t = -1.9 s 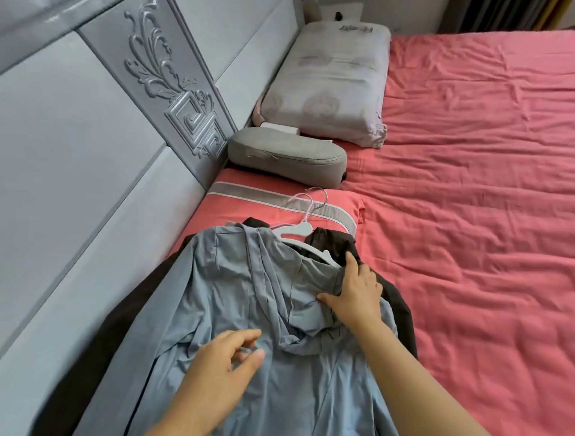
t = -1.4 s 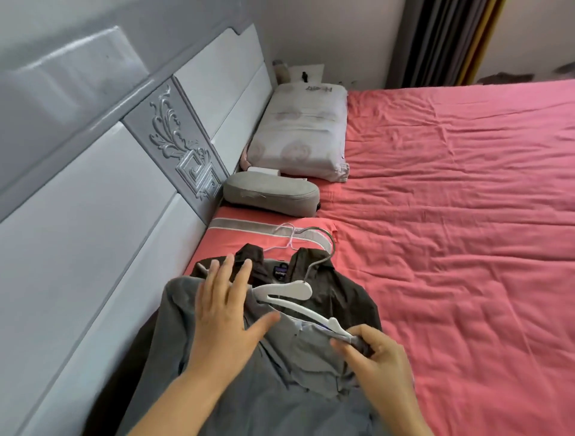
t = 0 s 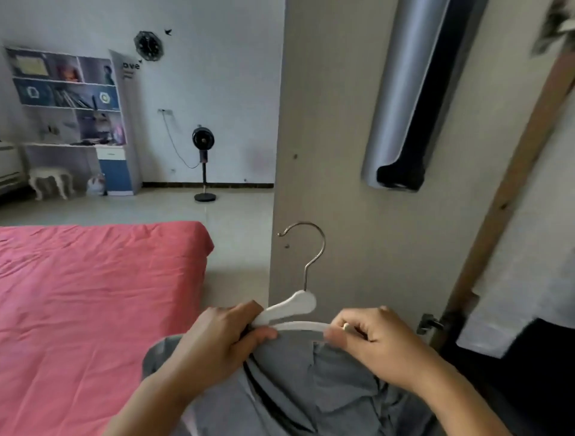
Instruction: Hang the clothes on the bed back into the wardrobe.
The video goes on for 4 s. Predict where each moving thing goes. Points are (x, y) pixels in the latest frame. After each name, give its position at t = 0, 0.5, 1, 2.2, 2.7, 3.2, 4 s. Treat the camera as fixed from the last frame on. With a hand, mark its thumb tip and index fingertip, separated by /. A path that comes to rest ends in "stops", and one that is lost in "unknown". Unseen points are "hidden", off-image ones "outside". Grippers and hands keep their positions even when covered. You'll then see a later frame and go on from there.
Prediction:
gray hooded top on white hanger: (296, 396) (430, 383) (517, 427) (564, 433) outside (500, 379) (574, 265)
left hand: (277, 328)/(257, 326) (398, 298)/(378, 290) (478, 297)/(478, 289) outside outside outside outside/(565, 189)
right hand: (321, 329)/(333, 345) (525, 343)/(535, 362) outside outside outside (516, 295)/(560, 274) outside

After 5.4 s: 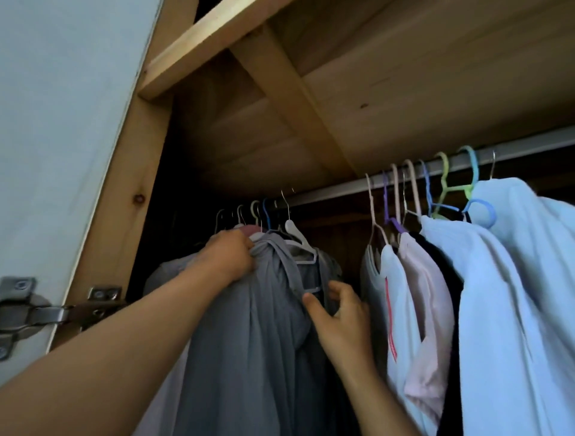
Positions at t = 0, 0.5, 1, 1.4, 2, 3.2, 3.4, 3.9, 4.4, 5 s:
gray hooded top on white hanger: (256, 351) (254, 341) (236, 367) (280, 388) stops
left hand: (254, 258)/(257, 250) (260, 258)/(261, 245) (261, 269)/(256, 242) outside unknown
right hand: (304, 294)/(325, 280) (313, 290)/(327, 276) (296, 305)/(309, 286) outside/(168, 408) unknown

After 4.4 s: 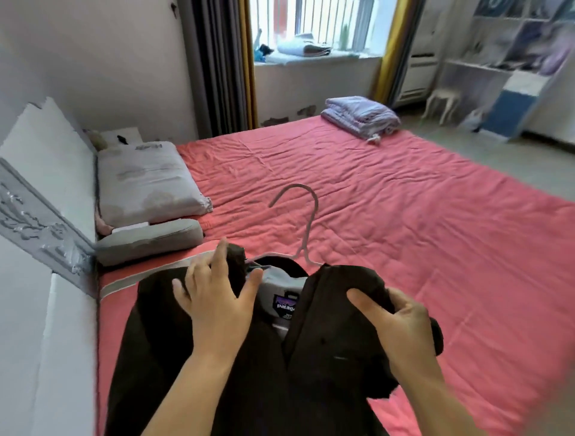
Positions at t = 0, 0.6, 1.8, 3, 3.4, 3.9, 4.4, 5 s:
dark brown jacket on pink hanger: (283, 373) outside hidden hidden hidden hidden hidden hidden

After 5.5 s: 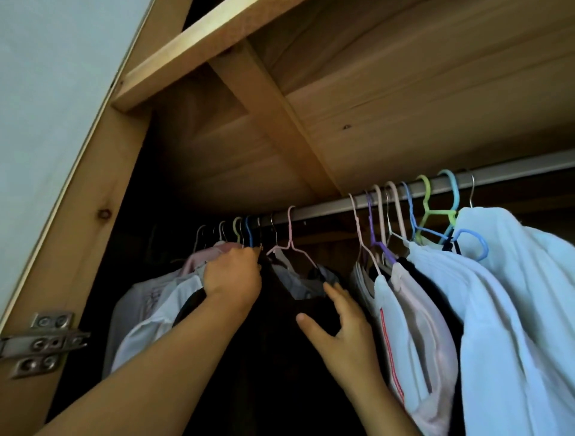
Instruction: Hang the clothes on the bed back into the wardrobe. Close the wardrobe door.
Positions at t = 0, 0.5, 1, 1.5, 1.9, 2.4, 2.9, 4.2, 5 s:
dark brown jacket on pink hanger: (265, 360) (217, 390) outside outside outside outside outside hidden hidden
left hand: (255, 259)/(257, 250) (225, 289)/(228, 261) outside/(207, 383) outside unknown
right hand: (297, 312)/(321, 273) (237, 324)/(257, 299) (245, 399)/(263, 340) outside/(421, 388) unknown

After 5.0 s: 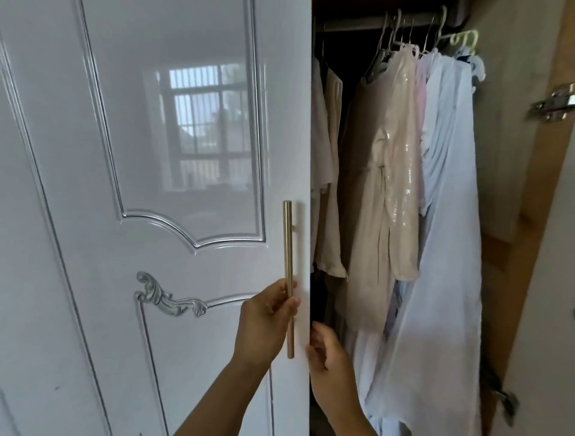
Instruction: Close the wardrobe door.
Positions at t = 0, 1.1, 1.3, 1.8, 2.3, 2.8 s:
white wardrobe door with gold handle: (189, 225) (180, 255) stops
white wardrobe door with gold handle and lock: (546, 306) (546, 306) outside (525, 281) (454, 258) (440, 256)
left hand: (295, 297)/(305, 286) (450, 416)/(428, 362) (436, 425)/(419, 367) outside/(344, 418) (302, 387)/(309, 347) (308, 378)/(316, 341)
right hand: (304, 344)/(305, 322) outside outside outside (346, 309)/(339, 321) (331, 283)/(323, 291)

